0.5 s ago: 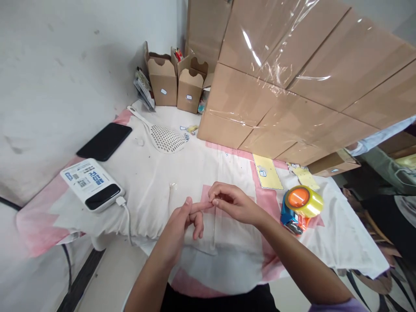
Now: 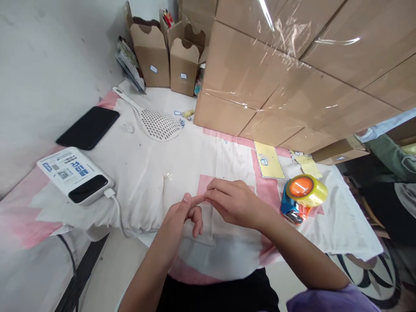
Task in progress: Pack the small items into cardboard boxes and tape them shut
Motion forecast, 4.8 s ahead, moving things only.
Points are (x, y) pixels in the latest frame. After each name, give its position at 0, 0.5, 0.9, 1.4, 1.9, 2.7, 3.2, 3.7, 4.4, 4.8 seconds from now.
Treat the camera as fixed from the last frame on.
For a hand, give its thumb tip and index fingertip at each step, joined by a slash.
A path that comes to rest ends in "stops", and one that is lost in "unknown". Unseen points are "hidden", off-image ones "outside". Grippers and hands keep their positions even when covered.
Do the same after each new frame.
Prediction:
small cardboard box: (151, 54) (151, 54) (151, 54) (151, 54) (151, 54) (151, 54) (156, 54) (127, 3) (240, 158) (230, 160)
left hand: (190, 191)/(212, 196) (194, 194)/(215, 203) (191, 185)/(194, 211) (157, 155)/(170, 160) (183, 165)/(186, 187) (161, 96)/(166, 103) (159, 37)/(156, 38) outside (199, 115)/(190, 120) (131, 60)/(118, 58)
right hand: (213, 197)/(207, 200) (219, 189)/(215, 194) (217, 179)/(216, 185) (224, 179)/(222, 183) (229, 191)/(224, 197) (223, 193)/(227, 199) (220, 192)/(229, 198) (230, 181)/(235, 191) (258, 175)/(271, 153) unknown

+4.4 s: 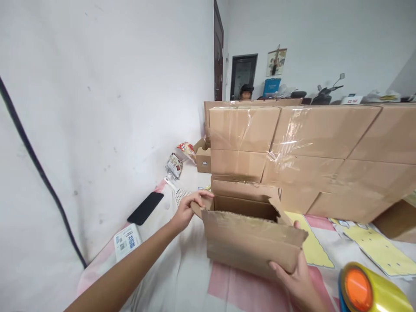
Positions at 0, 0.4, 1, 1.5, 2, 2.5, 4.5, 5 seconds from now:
small cardboard box: (248, 232) (241, 233) (234, 234) (225, 227) (233, 234) (239, 240) (247, 288) (247, 288)
silver printed snack pouch: (174, 166) (174, 166) (182, 168) (195, 173) (242, 226) (239, 227) hidden hidden
orange and blue tape dispenser with yellow roll: (370, 291) (370, 291) (370, 291) (370, 291) (370, 291) (370, 291) outside outside
left hand: (201, 200)/(197, 203) (174, 163)/(169, 163) unknown

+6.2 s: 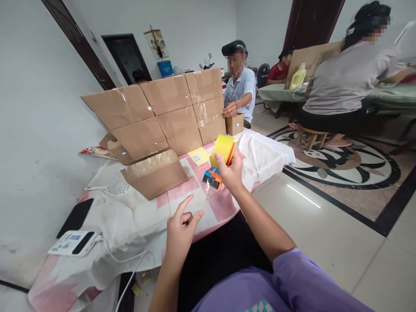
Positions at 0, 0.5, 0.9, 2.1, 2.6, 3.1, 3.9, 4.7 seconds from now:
orange and blue tape dispenser with yellow roll: (220, 160) (213, 160) (205, 156) (209, 172) (213, 174) (215, 163) stops
strip of clear tape: hidden hidden hidden (205, 228) (197, 206) (183, 191) (178, 172) (157, 156)
left hand: (200, 211)/(195, 198) (192, 220)/(193, 213) (195, 207)/(197, 211) (200, 214)/(199, 225) (198, 199)/(199, 203) (190, 193)/(187, 191) (149, 158)/(148, 153) (161, 174)/(155, 161)
right hand: (217, 153)/(220, 154) (216, 145)/(211, 146) (202, 143)/(204, 149) (210, 148)/(211, 164) (221, 151)/(212, 160) (213, 158)/(219, 154) (181, 171)/(185, 176) (156, 152)/(160, 153)

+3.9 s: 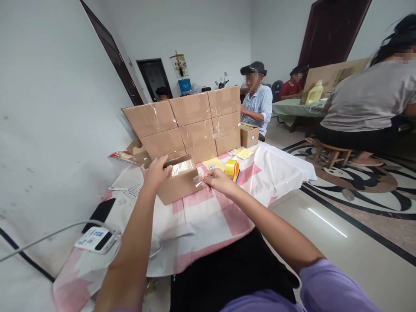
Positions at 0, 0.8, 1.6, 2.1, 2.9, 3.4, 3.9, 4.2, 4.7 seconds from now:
strip of clear tape: (199, 180) (179, 164) (172, 158) (174, 163) (171, 173) (176, 195) (183, 183) (183, 181) (192, 182)
left hand: (171, 165)/(170, 160) (180, 181)/(175, 168) (170, 158)/(175, 160) (175, 160)/(178, 158) (172, 166)/(173, 177) (181, 186)/(175, 196) (182, 182)/(181, 191) (184, 184)/(185, 179) (194, 185)/(195, 191)
right hand: (201, 180)/(205, 184) (178, 160)/(181, 161) (174, 155)/(176, 159) (175, 158)/(178, 163) (173, 172)/(172, 176) (177, 201)/(178, 204) (185, 185)/(182, 184) (179, 180)/(181, 185) (193, 176)/(195, 186)

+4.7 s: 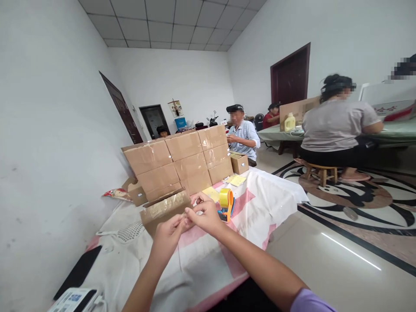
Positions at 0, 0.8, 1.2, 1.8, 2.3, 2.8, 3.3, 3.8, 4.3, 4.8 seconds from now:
small cardboard box: (166, 213) (166, 213) (166, 213) (166, 213) (170, 208) (171, 200) (168, 196) (168, 194) (175, 196) (174, 201)
strip of clear tape: (185, 216) (157, 230) (174, 219) (169, 214) (172, 192) (170, 188) (171, 197) (174, 195) (174, 195) (171, 199)
left hand: (187, 219)/(188, 226) (163, 223)/(165, 227) (176, 218)/(179, 219) (170, 215)/(179, 227) (170, 203)/(167, 193) (172, 200)/(168, 191) (174, 206)/(169, 198) (175, 202)/(176, 208) (178, 203)/(181, 208) (177, 213)/(181, 208)
right hand: (185, 210)/(187, 220) (208, 191)/(211, 200) (176, 223)/(177, 221) (175, 208)/(175, 209) (178, 187)/(177, 188) (173, 183)/(173, 185) (179, 199)/(178, 201) (183, 209)/(178, 206) (193, 205)/(189, 198) (189, 220)/(186, 188)

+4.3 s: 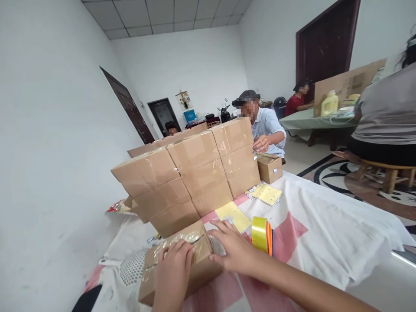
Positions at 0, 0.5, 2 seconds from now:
small cardboard box: (182, 262) (180, 270) (349, 216)
strip of clear tape: (182, 242) (178, 247) (342, 198)
left hand: (190, 249)/(194, 254) (189, 266)/(195, 253) (316, 258)/(324, 250)
right hand: (213, 257)/(206, 239) (208, 289)/(200, 218) (356, 244)/(389, 202)

